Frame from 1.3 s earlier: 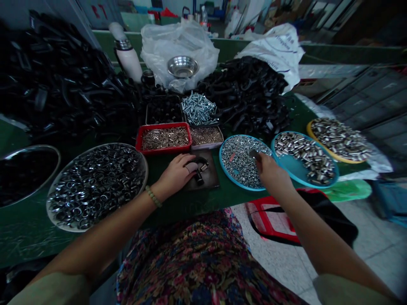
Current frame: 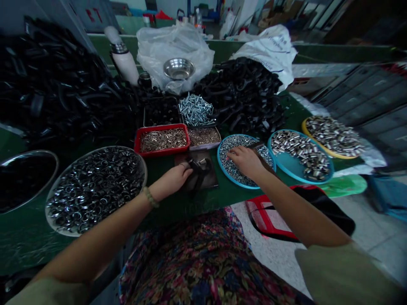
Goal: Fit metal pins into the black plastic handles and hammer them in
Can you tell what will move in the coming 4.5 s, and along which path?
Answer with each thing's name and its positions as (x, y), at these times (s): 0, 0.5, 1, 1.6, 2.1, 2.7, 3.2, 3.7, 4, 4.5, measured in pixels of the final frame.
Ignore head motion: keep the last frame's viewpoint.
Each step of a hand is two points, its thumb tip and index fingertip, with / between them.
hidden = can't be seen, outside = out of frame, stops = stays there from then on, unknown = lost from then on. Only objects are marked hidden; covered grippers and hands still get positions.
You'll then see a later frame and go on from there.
wooden-handled hammer: (268, 165) (268, 165) (268, 165) (268, 165) (268, 165) (268, 165) (264, 163) (274, 175) stops
right hand: (235, 158)/(229, 155) (229, 158)/(226, 154) (208, 135)/(207, 134) (207, 138)/(206, 137) (201, 157)/(200, 158) (203, 160)/(200, 158) (262, 167)/(264, 162) (237, 162)/(233, 158) (232, 160)/(228, 158) (206, 159)/(206, 159)

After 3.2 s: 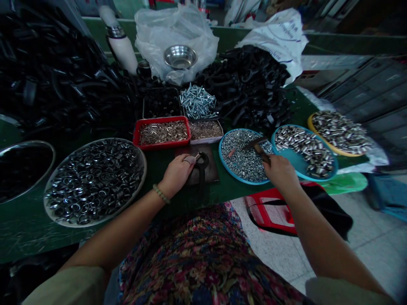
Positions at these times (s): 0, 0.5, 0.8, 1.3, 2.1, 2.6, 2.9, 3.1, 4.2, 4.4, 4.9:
wooden-handled hammer: (267, 159) (277, 172) (277, 172) (277, 172) (277, 172) (277, 172) (277, 172) (277, 172) (269, 165) (268, 162) (225, 158)
left hand: (195, 163)/(195, 163) (195, 163)/(196, 162) (193, 164)/(194, 163) (190, 168)/(192, 166) (191, 168)/(192, 165) (191, 168)/(193, 166) (191, 168)/(193, 165) (191, 168)/(193, 166) (195, 166)/(197, 164) (196, 171)/(198, 165) (193, 174)/(197, 167)
right hand: (265, 163)/(267, 159) (239, 158)/(235, 153) (235, 155)/(230, 153) (208, 153)/(207, 153) (202, 149)/(205, 150) (207, 153)/(210, 152) (201, 156)/(204, 155) (209, 150)/(210, 152) (253, 162)/(255, 154) (264, 163)/(267, 156) (219, 162)/(213, 149)

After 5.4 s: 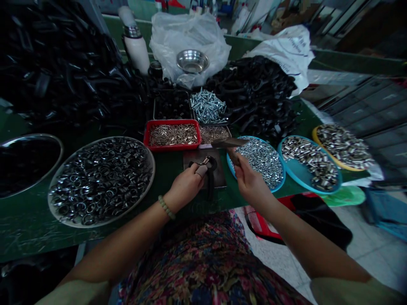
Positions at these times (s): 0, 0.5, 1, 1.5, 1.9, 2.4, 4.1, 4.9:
wooden-handled hammer: (238, 164) (238, 177) (254, 176) (250, 178) (250, 167) (250, 168) (287, 188) (287, 188)
black two-handled grip assembly: (208, 170) (205, 172) (205, 172) (209, 170) (209, 170) (209, 170) (203, 171) (211, 178)
left hand: (202, 179)/(205, 172) (210, 131)/(209, 133) (214, 129)/(212, 133) (208, 159)/(209, 159) (205, 165)/(207, 163) (208, 167)/(208, 166) (51, 153)/(55, 150) (186, 172)/(182, 167)
right hand: (231, 169)/(226, 156) (234, 180)/(227, 166) (246, 175)/(240, 165) (242, 178)/(238, 169) (238, 168)/(233, 156) (241, 166)/(237, 157) (214, 183)/(224, 185) (222, 177)/(221, 190)

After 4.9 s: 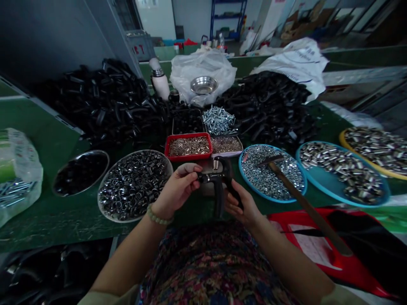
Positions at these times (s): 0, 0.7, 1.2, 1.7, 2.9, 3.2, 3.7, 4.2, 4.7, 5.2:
black two-handled grip assembly: (220, 181) (233, 172) hidden hidden (82, 217) stops
silver bolt: hidden hidden hidden hidden (235, 161) (222, 163) (215, 178) (211, 192) (204, 185) (200, 196)
small black knob: hidden hidden hidden hidden hidden (210, 159) (209, 181) (211, 194) (210, 191) (242, 193)
left hand: (197, 173)/(194, 170) (206, 189)/(201, 176) unknown
right hand: (231, 181)/(231, 194) (233, 188)/(231, 177) (206, 140)/(205, 142) (219, 124)/(220, 123) (239, 166)/(238, 161) (226, 167)/(224, 165) (218, 185)/(219, 174) (214, 185)/(213, 188) (209, 192)/(207, 188) (212, 211)/(202, 208)

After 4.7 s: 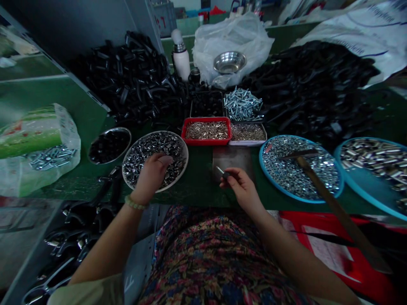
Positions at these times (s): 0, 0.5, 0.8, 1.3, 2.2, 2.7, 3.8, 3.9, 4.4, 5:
single black plastic handle: hidden hidden hidden hidden hidden hidden hidden hidden (226, 163) (236, 181)
silver bolt: (220, 170) (216, 180) (244, 177) (318, 190) (276, 176) (279, 185) (249, 167) (252, 166) (240, 169) hidden
small black knob: (226, 176) (262, 184) (286, 188) (332, 198) (282, 188) (288, 192) (258, 176) (260, 175) (256, 181) (252, 190)
left hand: (175, 165)/(180, 163) (185, 160)/(184, 160) (247, 182)/(245, 165) (289, 170)/(298, 173) (277, 172)/(272, 164) (271, 183)/(273, 185) (174, 112)/(171, 113) (173, 109)/(170, 111) (239, 163)/(228, 153) (249, 195)/(241, 172)
right hand: (226, 177)/(223, 173) (227, 196)/(217, 191) (255, 195)/(245, 181) (326, 199)/(324, 188) (284, 192)/(280, 182) (292, 197)/(280, 187) (261, 176)/(257, 171) (263, 176)/(260, 171) (249, 187)/(236, 175) (256, 192)/(250, 176)

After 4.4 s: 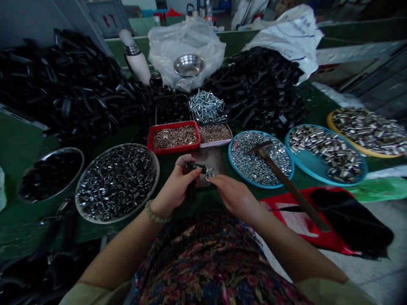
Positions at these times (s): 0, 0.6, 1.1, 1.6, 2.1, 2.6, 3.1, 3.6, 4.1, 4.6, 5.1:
wooden-handled hammer: (286, 181) (286, 181) (286, 181) (286, 181) (286, 181) (286, 181) (270, 164) (244, 170) (284, 176) stops
single black plastic handle: (193, 172) (204, 189) (195, 178) (205, 168) (205, 169) (205, 171) (206, 170) (207, 169) (204, 156) (204, 164) (199, 166)
small black knob: (224, 184) (219, 196) (203, 182) hidden hidden hidden hidden hidden hidden hidden hidden
left hand: (204, 170)/(195, 161) (217, 202)/(208, 179) (204, 188)/(193, 156) (207, 178)/(213, 167) (205, 178)/(204, 159) (205, 178)/(204, 159) (205, 178)/(204, 160) (205, 177)/(208, 162) (195, 143)/(204, 143) (210, 162)/(199, 150) (206, 162)/(195, 153)
right hand: (219, 191)/(205, 182) (222, 198)/(217, 180) (205, 184)/(209, 179) (185, 133)/(184, 135) (201, 146)/(197, 147) (209, 164)/(209, 165) (260, 161)/(260, 153) (232, 165)/(228, 158) (299, 148)/(297, 148) (312, 149)/(315, 146) (331, 141)/(340, 135)

